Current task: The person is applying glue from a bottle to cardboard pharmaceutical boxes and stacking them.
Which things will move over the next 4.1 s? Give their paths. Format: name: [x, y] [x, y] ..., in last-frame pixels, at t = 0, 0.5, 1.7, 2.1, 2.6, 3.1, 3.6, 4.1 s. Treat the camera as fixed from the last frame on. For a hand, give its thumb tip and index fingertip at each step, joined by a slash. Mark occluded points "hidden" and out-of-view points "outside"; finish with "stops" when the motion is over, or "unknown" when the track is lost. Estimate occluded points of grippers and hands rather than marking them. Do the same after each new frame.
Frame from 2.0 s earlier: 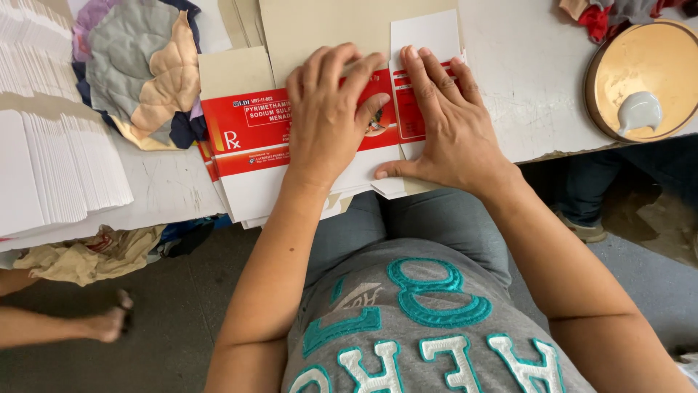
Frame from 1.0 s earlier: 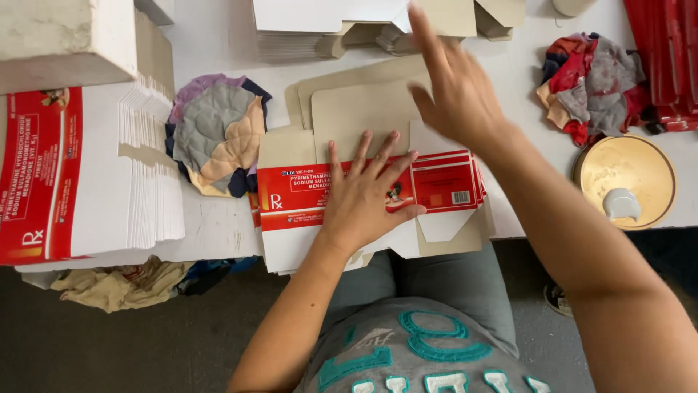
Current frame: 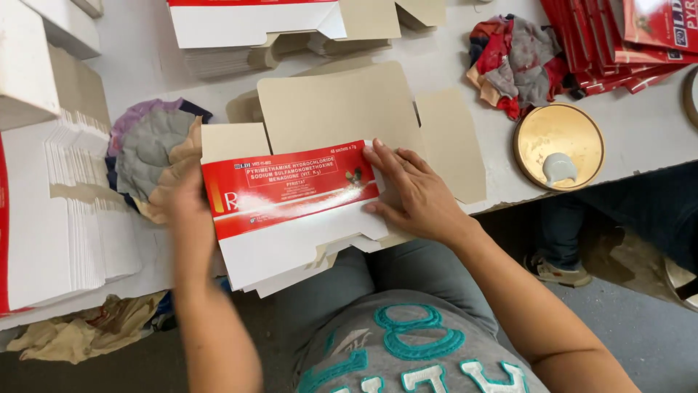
left hand: [214, 181]/[212, 154] [280, 190]/[256, 162] [346, 161]/[325, 145] [353, 164]/[337, 150] stops
right hand: [368, 210]/[381, 138] [364, 228]/[373, 148] [364, 223]/[382, 137] [380, 184]/[372, 148] [369, 185]/[364, 147] [384, 237]/[379, 199] [386, 239]/[384, 205] [462, 184]/[478, 149]

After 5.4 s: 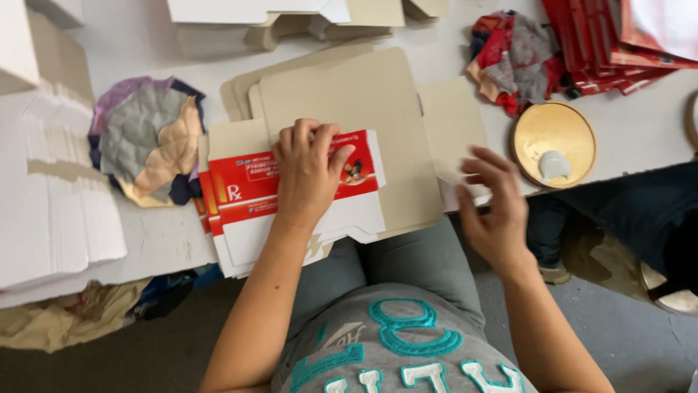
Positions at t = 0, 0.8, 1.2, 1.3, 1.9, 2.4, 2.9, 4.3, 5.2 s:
round multicolored patchwork cloth pad: [147, 140] [147, 140] [147, 140] [147, 140] [147, 140] [147, 140] [147, 140] [312, 179] [351, 232]
flat red and white medicine carton: [333, 144] [333, 144] [333, 144] [333, 144] [315, 149] [311, 151] stops
left hand: [352, 148]/[336, 133] [345, 150]/[331, 136] [342, 149]/[329, 137] [342, 150]/[328, 139] [332, 148]/[328, 141] [335, 150]/[316, 140] [350, 162]/[317, 144] [361, 177]/[348, 133] [375, 204]/[359, 179]
right hand: [461, 186]/[468, 161] [391, 190]/[367, 164] [397, 213]/[376, 193] [410, 203]/[396, 183] [379, 169]/[378, 127] [350, 208]/[372, 123] [347, 214]/[369, 123] [386, 173]/[383, 122] [387, 170]/[385, 121]

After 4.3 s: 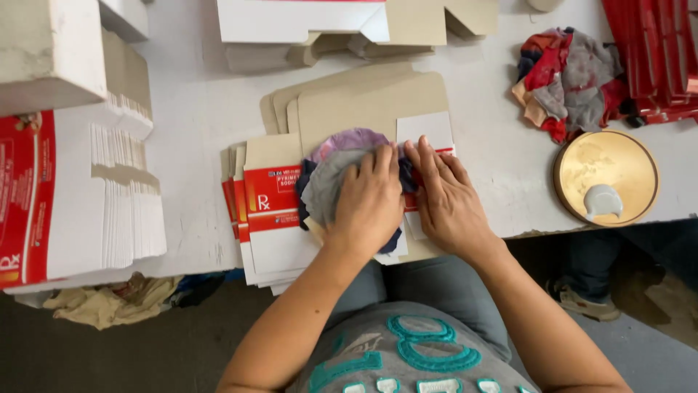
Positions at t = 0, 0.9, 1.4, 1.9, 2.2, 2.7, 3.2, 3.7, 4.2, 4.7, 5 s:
round multicolored patchwork cloth pad: [349, 188] [382, 243] [382, 196] [364, 229] [199, 148] stops
flat red and white medicine carton: [354, 15] [354, 15] [354, 15] [354, 15] hidden hidden hidden [358, 166] stops
left hand: [397, 189]/[388, 146] [409, 218]/[395, 192] [396, 157]/[387, 145] [337, 213]/[339, 197] [199, 143]/[162, 122] [305, 178]/[281, 140] [284, 175]/[261, 137] [308, 182]/[289, 162] [326, 191]/[297, 168] [389, 166]/[379, 144] [398, 168]/[384, 152]
right hand: [423, 189]/[424, 138] [424, 186]/[426, 138] [430, 203]/[422, 141] [398, 201]/[423, 135] [384, 227]/[418, 134] [388, 223]/[416, 136] [414, 52]/[412, 53] [414, 209]/[427, 154] [402, 227]/[430, 149] [406, 235]/[442, 162] [584, 219]/[628, 194]

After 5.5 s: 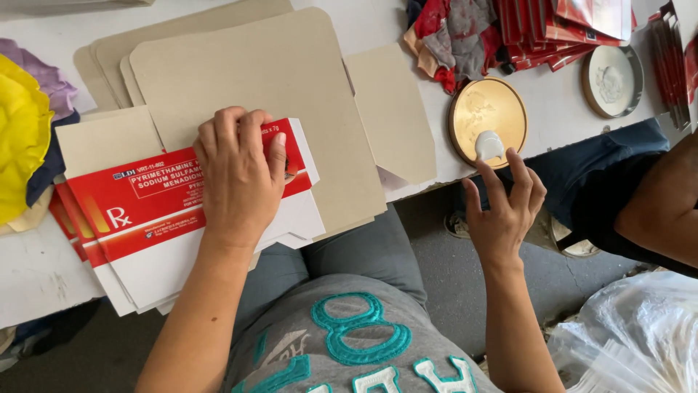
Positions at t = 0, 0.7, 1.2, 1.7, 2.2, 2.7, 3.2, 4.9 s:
flat red and white medicine carton: [242, 147] [242, 147] [242, 147] [242, 147] [233, 142] [225, 146] [224, 144] [221, 137]
left hand: [285, 138]/[265, 120] [285, 141]/[268, 120] [283, 139]/[264, 121] [279, 138]/[263, 122] [268, 138]/[268, 126] [265, 142]/[266, 125] [273, 139]/[263, 119] [348, 349]/[352, 341]
right hand: [464, 181]/[484, 161] [319, 150]/[292, 126] [340, 196]/[311, 180] [339, 198]/[312, 186] [418, 148]/[451, 100] [310, 157]/[305, 107] [282, 208]/[310, 96] [291, 203]/[313, 88]

